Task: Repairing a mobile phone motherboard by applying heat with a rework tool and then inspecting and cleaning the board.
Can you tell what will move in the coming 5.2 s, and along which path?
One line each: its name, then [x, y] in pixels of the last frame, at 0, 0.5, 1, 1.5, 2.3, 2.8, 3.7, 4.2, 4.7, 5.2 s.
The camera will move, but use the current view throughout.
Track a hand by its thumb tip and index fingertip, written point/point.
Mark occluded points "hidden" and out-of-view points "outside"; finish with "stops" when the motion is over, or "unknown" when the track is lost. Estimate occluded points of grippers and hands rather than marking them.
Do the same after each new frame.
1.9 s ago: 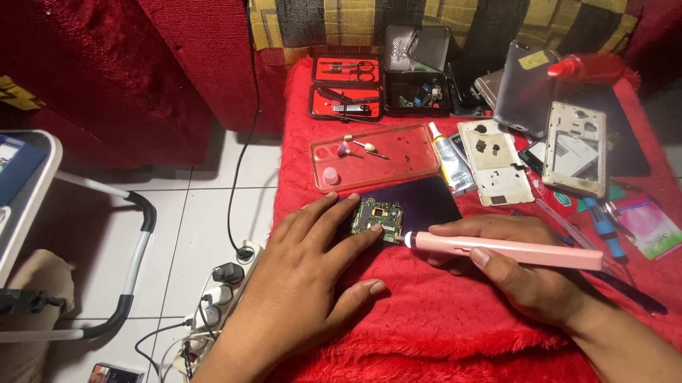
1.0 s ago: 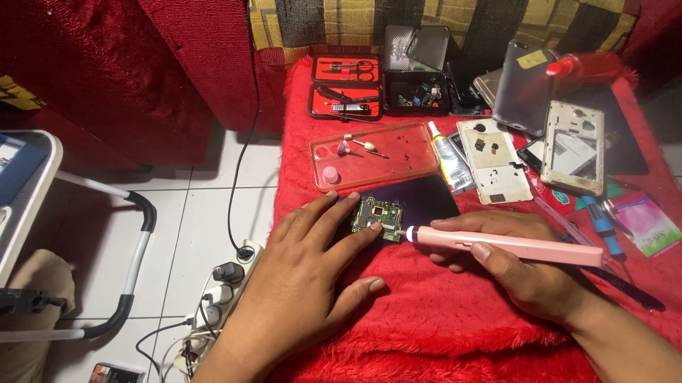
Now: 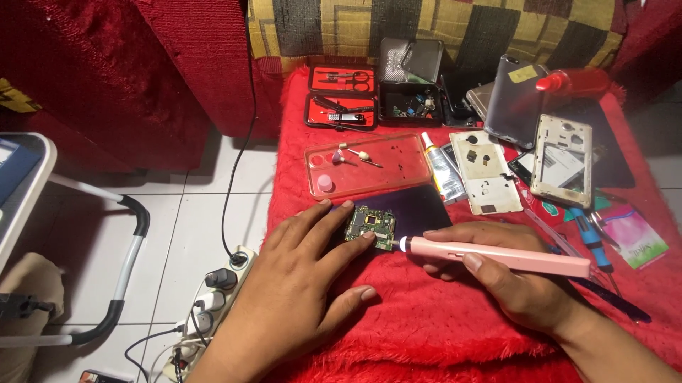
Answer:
right hand: [469, 260]/[429, 240] [468, 259]/[429, 238] [470, 256]/[431, 236] [471, 254]/[432, 231] [474, 245]/[437, 224] [466, 258]/[430, 235] [467, 252]/[432, 229] stops

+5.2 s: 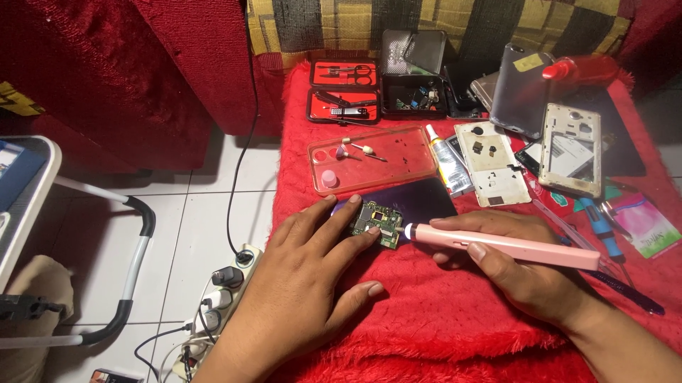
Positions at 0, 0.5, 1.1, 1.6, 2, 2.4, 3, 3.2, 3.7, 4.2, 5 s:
left hand: [382, 286]/[371, 229] [382, 285]/[371, 229] [380, 289]/[367, 231] [380, 294]/[381, 244] stops
right hand: [472, 249]/[437, 226] [470, 249]/[438, 221] [441, 251]/[434, 227] [446, 260]/[428, 238] [440, 252]/[424, 231] [440, 256]/[421, 234] [441, 254]/[422, 230] [440, 253]/[423, 229] [441, 260]/[421, 234] [439, 255]/[426, 231] [441, 250]/[427, 226]

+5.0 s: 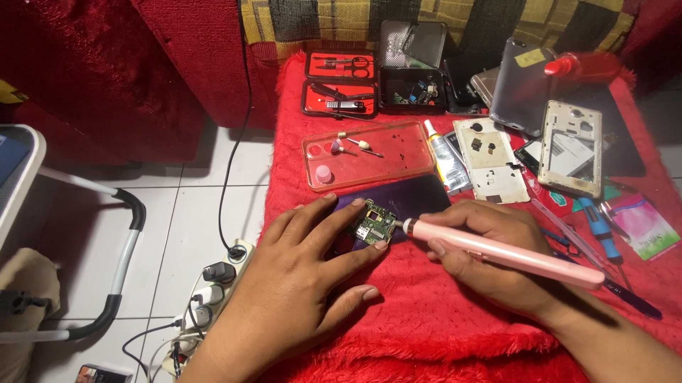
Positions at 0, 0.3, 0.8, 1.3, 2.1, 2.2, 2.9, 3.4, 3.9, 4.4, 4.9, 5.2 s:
pink pen-shaped rotary tool: [503, 252] [500, 251] [501, 247] [500, 248] [497, 247] [502, 246] [568, 275] [495, 242] [503, 230] stops
right hand: [440, 252]/[425, 226] [439, 253]/[424, 228] [439, 248]/[424, 223] [438, 250]/[423, 225] [426, 241]/[420, 222] [425, 242]/[420, 224] [578, 263]/[556, 223] [437, 240]/[410, 216] [433, 237]/[419, 215] [435, 236]/[419, 213] [439, 239]/[424, 217] [440, 235]/[424, 218]

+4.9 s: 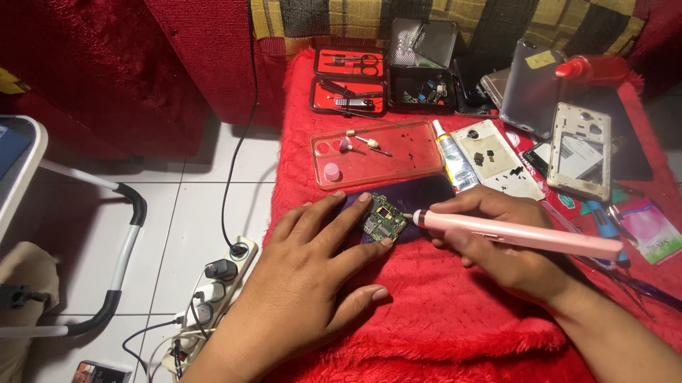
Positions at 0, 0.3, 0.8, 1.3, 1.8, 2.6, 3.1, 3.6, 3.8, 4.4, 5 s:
pink pen-shaped rotary tool: [517, 234] [512, 231] [512, 229] [507, 229] [511, 224] [509, 228] [508, 226] [508, 226] [508, 226] [527, 200] [512, 239]
left hand: [388, 293]/[382, 240] [387, 291]/[384, 241] [387, 291]/[383, 241] [385, 292]/[382, 240] [386, 291]/[382, 242] [384, 291]/[390, 241] [386, 291]/[394, 248] stops
right hand: [450, 237]/[434, 215] [450, 233]/[433, 216] [450, 231]/[432, 215] [447, 235]/[428, 217] [448, 227]/[432, 214] [448, 236]/[429, 219] [447, 235]/[427, 217] [445, 232]/[428, 218] [446, 230]/[428, 216] [462, 205]/[437, 201] [443, 241]/[431, 225]

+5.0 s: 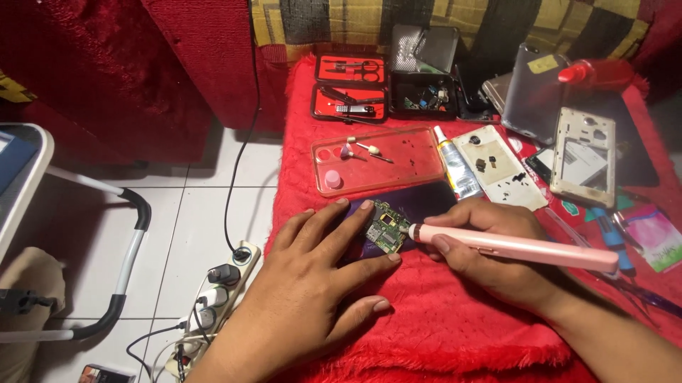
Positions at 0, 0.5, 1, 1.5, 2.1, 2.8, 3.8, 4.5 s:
pink pen-shaped rotary tool: [513, 247] [513, 247] [516, 242] [522, 239] [520, 236] [509, 237] [503, 233] [504, 230]
left hand: [387, 304]/[395, 255] [387, 304]/[393, 255] [387, 303]/[394, 256] [388, 303]/[394, 257] [388, 303]/[392, 256] [385, 303]/[393, 255] [386, 306]/[394, 255] outside/[644, 348]
right hand: [444, 249]/[432, 233] [447, 253]/[432, 235] [444, 243]/[435, 226] [447, 237]/[438, 226] [446, 237]/[435, 226] [440, 244]/[426, 229] stops

